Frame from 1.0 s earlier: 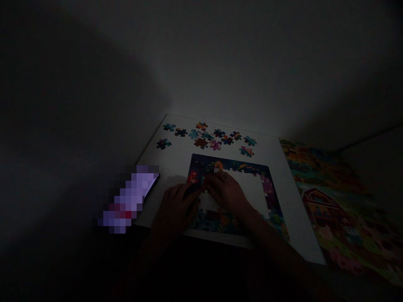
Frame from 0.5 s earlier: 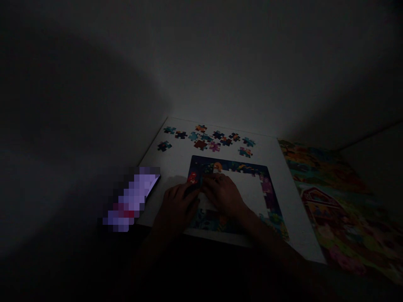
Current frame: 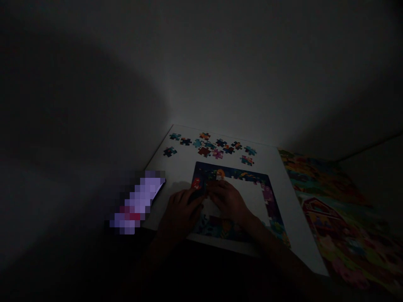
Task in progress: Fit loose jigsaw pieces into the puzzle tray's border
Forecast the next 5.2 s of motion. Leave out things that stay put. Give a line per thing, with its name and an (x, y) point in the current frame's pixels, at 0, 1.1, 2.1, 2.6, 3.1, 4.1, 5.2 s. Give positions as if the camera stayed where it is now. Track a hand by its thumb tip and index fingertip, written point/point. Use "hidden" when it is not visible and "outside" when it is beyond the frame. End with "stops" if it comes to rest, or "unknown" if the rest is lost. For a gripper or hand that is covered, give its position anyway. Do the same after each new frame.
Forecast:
dark red jigsaw piece: (204, 152) (204, 152) (204, 152) (203, 152) (206, 154) (218, 164) (212, 190)
left hand: (198, 206)/(205, 196) (193, 205)/(202, 198) (191, 208)/(198, 202) stops
right hand: (210, 193)/(205, 192) (228, 162)/(225, 160) (203, 155)/(207, 149) (204, 157)/(205, 153) (205, 158)/(211, 152) (219, 168)/(221, 157) (214, 196)/(209, 179)

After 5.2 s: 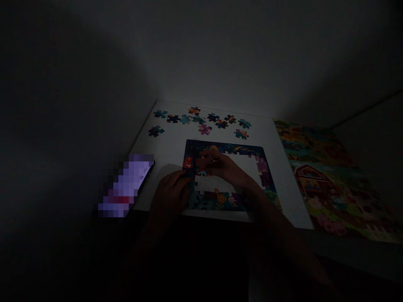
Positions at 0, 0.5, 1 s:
dark red jigsaw piece: (203, 165) (204, 177) (203, 180)
right hand: (206, 172)/(200, 156) (202, 181)/(205, 171) (205, 184)/(205, 176)

